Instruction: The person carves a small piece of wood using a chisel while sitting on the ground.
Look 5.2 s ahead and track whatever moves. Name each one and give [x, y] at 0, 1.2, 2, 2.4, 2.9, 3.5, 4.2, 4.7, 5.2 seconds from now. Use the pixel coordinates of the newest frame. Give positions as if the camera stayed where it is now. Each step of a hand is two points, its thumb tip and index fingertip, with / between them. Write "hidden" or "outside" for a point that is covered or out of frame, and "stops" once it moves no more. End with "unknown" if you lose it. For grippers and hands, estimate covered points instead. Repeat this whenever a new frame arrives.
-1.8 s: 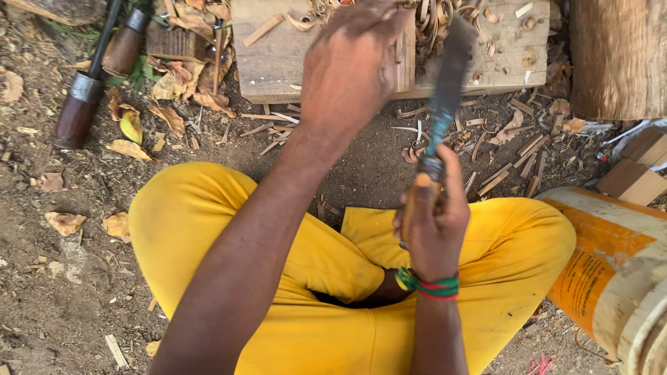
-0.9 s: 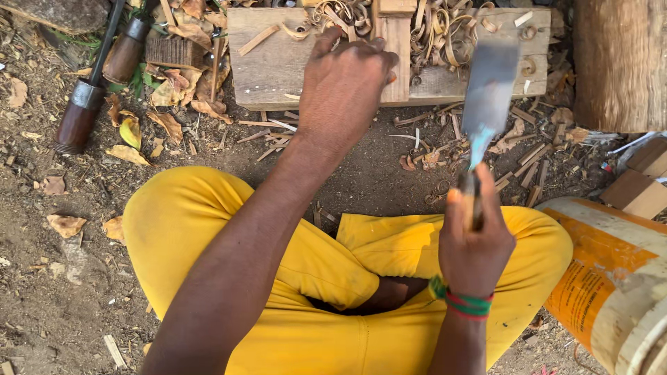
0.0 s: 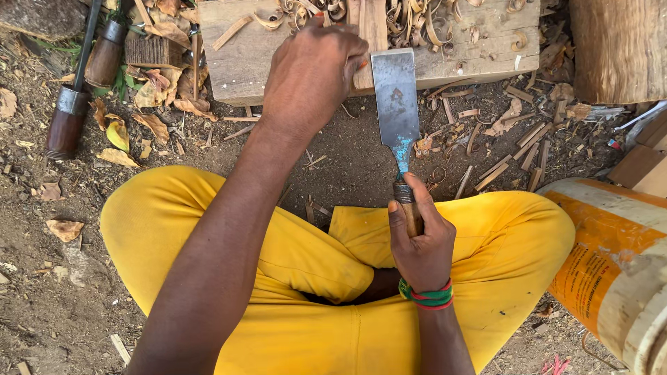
left hand: [359, 60]/[359, 56] [352, 48]/[360, 35] [357, 61]/[367, 43] [354, 55]/[369, 41] [353, 58]/[363, 41] [350, 47]/[363, 34] [358, 65]/[364, 41] [351, 67]/[370, 38] [345, 58]/[371, 39]

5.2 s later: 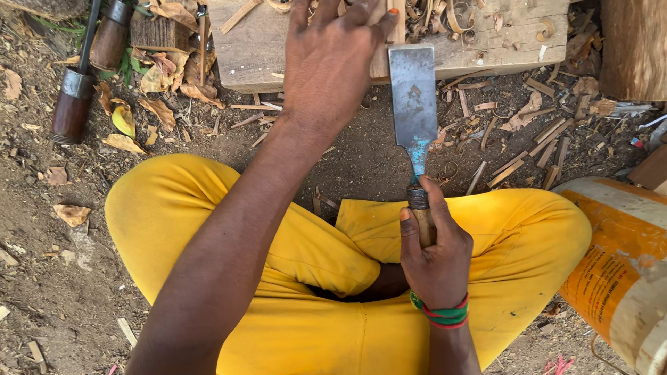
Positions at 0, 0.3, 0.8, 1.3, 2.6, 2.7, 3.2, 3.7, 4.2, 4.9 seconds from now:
wide chisel with blue neck and wooden handle: [417, 156] [414, 155] [408, 155] [409, 153] [408, 154] [408, 154] [409, 155] [418, 137] [410, 160] [411, 156]
left hand: [360, 45]/[389, 25] [368, 55]/[390, 17] [362, 53]/[389, 10] [365, 48]/[391, 8] [365, 46]/[391, 7] [365, 48]/[392, 7] [365, 45]/[393, 4] [367, 45]/[388, 11] stops
right hand: [405, 210]/[422, 179] [401, 209]/[420, 176] [397, 210]/[416, 177] [400, 210]/[418, 177] [399, 209]/[415, 177] [398, 211]/[415, 177] [399, 210]/[415, 179] [415, 189]/[427, 155] [404, 214]/[418, 184] [405, 208]/[418, 180]

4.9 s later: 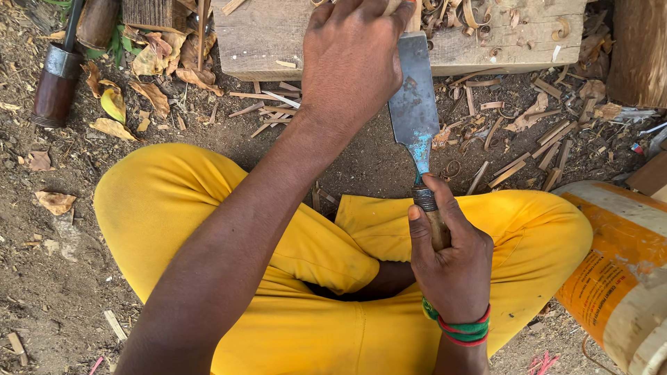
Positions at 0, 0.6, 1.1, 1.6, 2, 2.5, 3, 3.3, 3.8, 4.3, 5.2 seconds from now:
wide chisel with blue neck and wooden handle: [420, 155] [415, 159] [412, 155] [402, 97] [467, 133] [437, 159] [434, 151] [435, 145] [421, 107] [440, 110] [458, 161]
left hand: [383, 40]/[404, 2] [425, 122]/[432, 93] [432, 121]/[427, 93] [416, 71]/[421, 59] outside [381, 36]/[409, 10] [394, 37]/[407, 9] [397, 98]/[401, 86] [389, 67]/[405, 19] [375, 20]/outside [393, 49]/[407, 15]
right hand: [412, 209]/[426, 181] [406, 208]/[427, 169] [400, 202]/[420, 169] [390, 151]/[407, 106] [446, 192]/[466, 156] [423, 214]/[442, 181] [424, 208]/[436, 174] [423, 204]/[434, 170] [408, 158]/[422, 121] [425, 162]/[431, 131] [443, 218]/[461, 186]

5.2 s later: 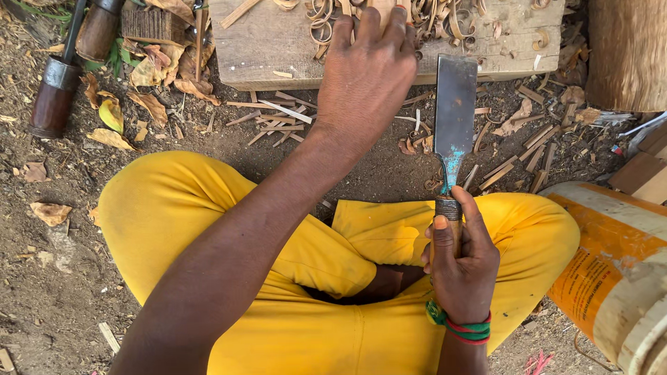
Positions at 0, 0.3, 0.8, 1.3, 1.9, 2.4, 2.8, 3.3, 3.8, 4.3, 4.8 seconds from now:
wide chisel with blue neck and wooden handle: [451, 167] [447, 166] [428, 156] [413, 128] [400, 91] [442, 169] [444, 168] [447, 165] [559, 271] [552, 259] [548, 253]
left hand: [386, 61]/[399, 29] [378, 48]/[397, 11] [377, 52]/[396, 5] [370, 65]/[398, 35] [361, 37]/outside [383, 22]/[398, 8] [329, 96]/[321, 62] [375, 25]/[360, 23] [455, 125]/[447, 111] [495, 165]/[508, 161] [480, 163]/[487, 161]
right hand: [438, 222]/[455, 191] [434, 219]/[451, 188] [418, 210]/[433, 180] [405, 184]/[415, 147] [387, 138]/[402, 107] [427, 211]/[434, 185] [421, 209]/[435, 179] [422, 210]/[443, 176] [524, 285]/[532, 267] [523, 272]/[520, 257] [521, 264]/[519, 249]

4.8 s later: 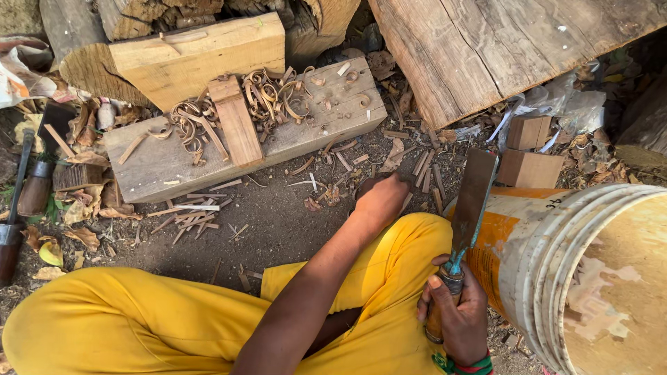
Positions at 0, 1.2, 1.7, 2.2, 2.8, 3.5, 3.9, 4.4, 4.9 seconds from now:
wide chisel with blue neck and wooden handle: [456, 257] [459, 246] [437, 240] [444, 243] [455, 259] [459, 251] [451, 237] [433, 227] [430, 225]
slender brown wood strip: hidden [252, 209] [198, 227] hidden hidden hidden hidden hidden hidden
small tan wood stick: hidden [393, 203] [393, 203] [393, 203] [393, 203] [351, 181] [224, 162] [230, 154] [218, 154]
left hand: [397, 195]/[405, 191] [248, 186]/[257, 182] [194, 202]/[197, 189] [173, 212]/[184, 207] [360, 212]/[373, 197] [350, 175]/[357, 162] [210, 159]/[220, 137] [207, 146]/[218, 128] [202, 142]/[208, 123]
right hand: [434, 276]/[433, 262] [436, 271]/[437, 256] [416, 264]/[420, 256] [421, 266]/[424, 256] [436, 273]/[435, 259] [435, 273]/[435, 257] [428, 263]/[432, 253] [415, 258]/[422, 250] [417, 254]/[421, 244]

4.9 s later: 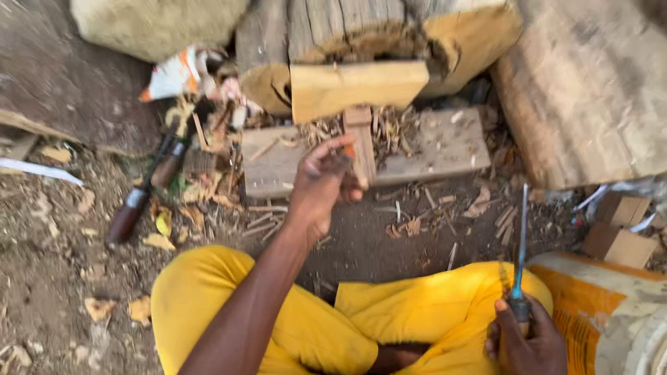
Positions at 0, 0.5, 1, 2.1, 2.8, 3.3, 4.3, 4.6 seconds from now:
wide chisel with blue neck and wooden handle: [518, 283] [520, 283] [521, 281] [517, 269] [520, 281] [522, 283] [478, 271] [403, 249]
small tan wood stick: [356, 167] [368, 153] [371, 148] [375, 132] [363, 140] [362, 149] [365, 140] [365, 144]
left hand: [352, 154]/[354, 138] [370, 173]/[354, 127] [370, 170]/[373, 129] [373, 152]/[370, 111] [360, 153]/[356, 125] [351, 149]/[358, 135] [359, 166]/[358, 142] [344, 165]/[356, 142]
right hand: [500, 308]/[502, 299] [501, 305]/[504, 300] [500, 308]/[502, 299] [509, 295]/[505, 288] [512, 301]/[506, 295] [513, 302]/[509, 295] [458, 315]/[478, 284] [394, 302]/[412, 264]

